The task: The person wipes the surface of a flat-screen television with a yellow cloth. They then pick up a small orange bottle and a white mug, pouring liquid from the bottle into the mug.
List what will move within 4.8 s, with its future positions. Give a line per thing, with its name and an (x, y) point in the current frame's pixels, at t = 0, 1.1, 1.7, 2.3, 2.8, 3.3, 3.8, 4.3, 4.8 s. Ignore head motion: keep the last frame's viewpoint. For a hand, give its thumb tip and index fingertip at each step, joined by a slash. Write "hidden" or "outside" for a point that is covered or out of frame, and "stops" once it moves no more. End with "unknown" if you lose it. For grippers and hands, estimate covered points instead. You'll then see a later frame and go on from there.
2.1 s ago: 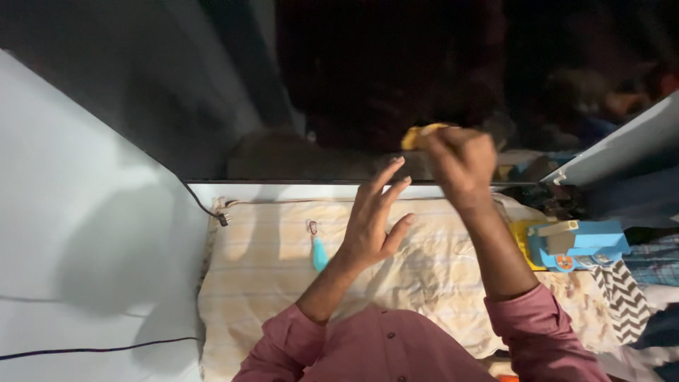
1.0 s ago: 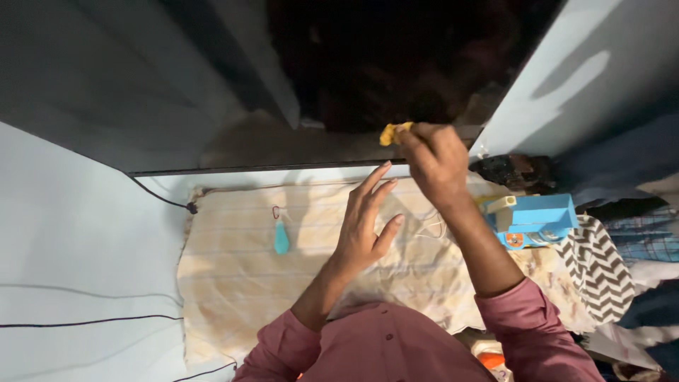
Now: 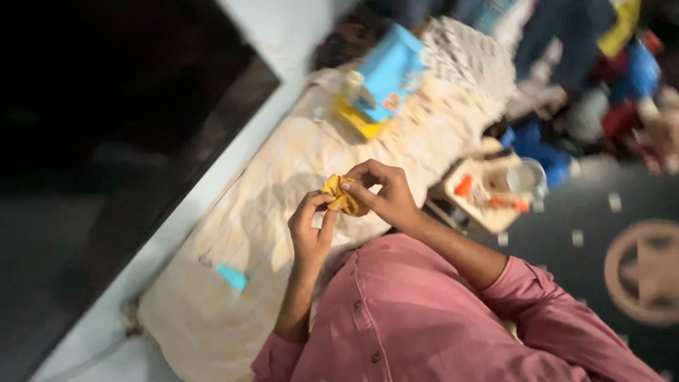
yellow cloth: (345, 195) (473, 255) (551, 244) (564, 252) (553, 253) (503, 252) (447, 262) (458, 269) (447, 257)
left hand: (334, 206)/(329, 197) (457, 241)/(460, 237) (529, 239)/(530, 237) (541, 256)/(542, 251) (527, 246)/(525, 241) (475, 238)/(475, 234) (413, 239)/(412, 233) (445, 270)/(441, 259) (431, 243)/(431, 243)
right hand: (347, 187)/(349, 180) (494, 268)/(490, 266) (578, 249)/(573, 251) (575, 259)/(569, 244) (579, 254)/(575, 253) (536, 245)/(535, 242) (483, 249)/(479, 241) (477, 254)/(474, 243) (473, 234)/(471, 225)

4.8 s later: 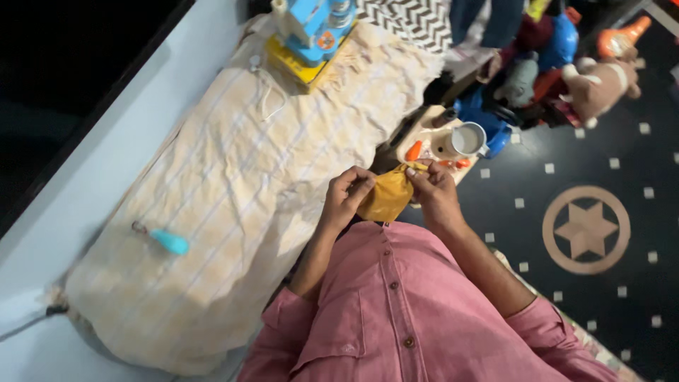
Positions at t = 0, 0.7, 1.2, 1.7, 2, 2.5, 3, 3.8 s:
yellow cloth: (388, 194) (325, 141) (187, 29) (140, 25) outside outside outside outside
left hand: (372, 180)/(372, 182) (309, 147)/(307, 140) (212, 188)/(205, 174) (141, 197)/(144, 185) (157, 160)/(140, 141) (150, 116)/(98, 89) (130, 86)/(86, 58) outside
right hand: (412, 171)/(410, 164) (336, 154)/(329, 116) (206, 35)/(218, 22) (147, 42)/(140, 33) (148, 24)/(138, 4) outside outside outside

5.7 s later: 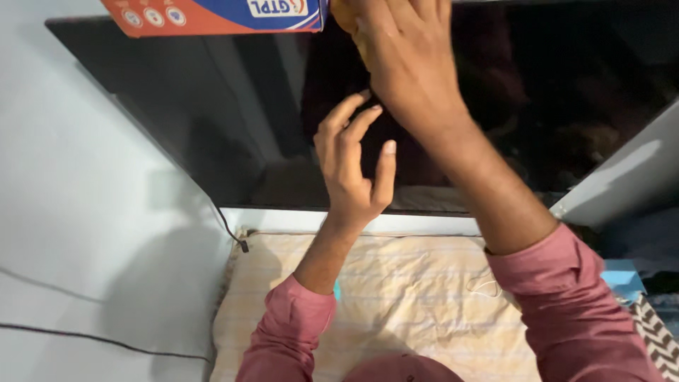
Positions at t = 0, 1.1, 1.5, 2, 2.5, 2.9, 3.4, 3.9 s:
yellow cloth: (348, 21) (667, 42) outside (666, 88) (652, 102) (587, 175) (557, 201) (538, 215)
left hand: (390, 141)/(373, 108) (539, 156)/(554, 113) (598, 162)/(625, 118) (605, 170)/(626, 135) (629, 169)/(653, 130) (589, 191)/(609, 161) (554, 227)/(565, 202) (510, 248)/(512, 225)
right hand: (369, 32)/outside (637, 60)/(671, 42) outside (646, 110)/outside (649, 112)/(670, 94) (586, 181)/(601, 170) (558, 205)/(569, 197) (534, 225)/(547, 215)

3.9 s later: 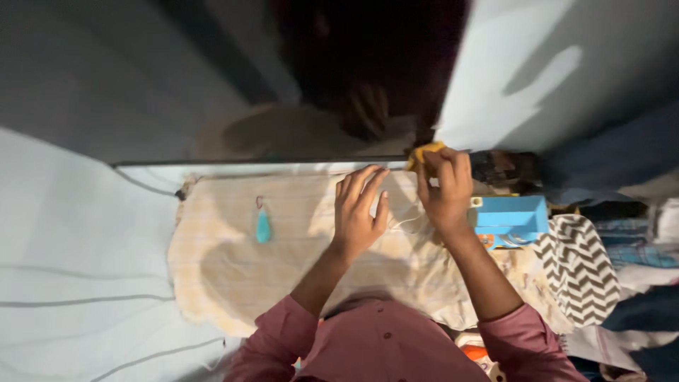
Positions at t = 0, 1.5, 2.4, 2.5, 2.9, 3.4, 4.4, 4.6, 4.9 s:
yellow cloth: (424, 154) (260, 119) (120, 107) (109, 98) (94, 120) (84, 122) (30, 95) (64, 111) (17, 86)
left hand: (384, 194)/(385, 170) (213, 199)/(203, 179) (138, 177)/(122, 162) (131, 174)/(113, 158) (133, 172)/(107, 151) (125, 134)/(83, 114) (82, 115)/(55, 99) (104, 126)/(78, 111) (66, 111)/(47, 86)
right hand: (423, 164)/(430, 154) (266, 137)/(244, 127) (108, 107)/(90, 103) (113, 113)/(100, 102) (115, 136)/(84, 128) (100, 148)/(66, 146) (48, 115)/(14, 108) (82, 132)/(51, 122) (44, 112)/outside

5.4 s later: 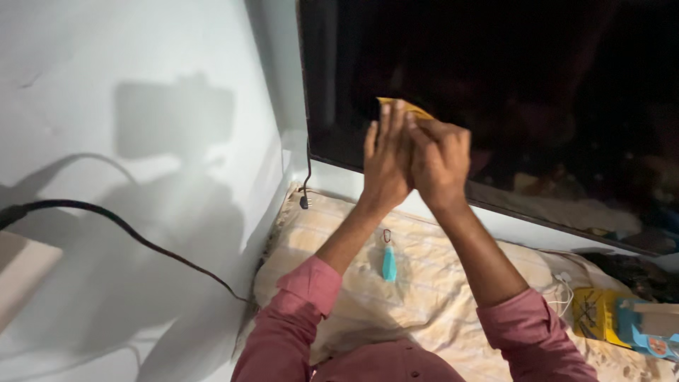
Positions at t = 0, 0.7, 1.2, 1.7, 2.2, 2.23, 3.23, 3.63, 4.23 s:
yellow cloth: (405, 108) (470, 144) (602, 55) (401, 34) (376, 16) (376, 30) (348, 6) (295, 7) hidden
left hand: (420, 146)/(408, 110) (470, 188)/(471, 149) (540, 111)/(583, 70) (401, 102)/(396, 54) (388, 90)/(377, 44) (386, 97)/(377, 52) (345, 93)/(317, 48) (321, 103)/(291, 64) (328, 105)/(301, 60)
right hand: (414, 129)/(412, 125) (487, 151)/(487, 153) (605, 76)/(613, 68) (413, 78)/(410, 51) (392, 63)/(389, 37) (390, 70)/(388, 47) (374, 24)/(366, 2) (324, 22)/outside unknown

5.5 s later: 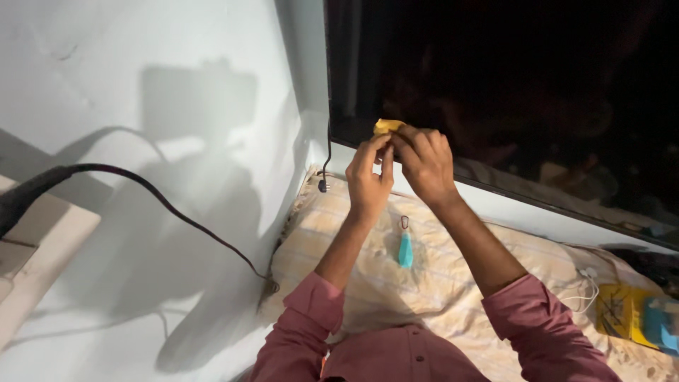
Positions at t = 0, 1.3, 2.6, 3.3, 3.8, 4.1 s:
yellow cloth: (388, 127) (333, 135) (667, 242) (610, 227) (505, 196) (430, 172)
left hand: (388, 146)/(386, 130) (356, 169)/(337, 147) (630, 279)/(653, 251) (594, 266)/(605, 236) (496, 235)/(501, 203) (428, 212)/(427, 179)
right hand: (399, 144)/(394, 130) (354, 162)/(341, 143) (669, 257)/outside (610, 241)/(621, 237) (507, 210)/(510, 203) (435, 200)/(435, 178)

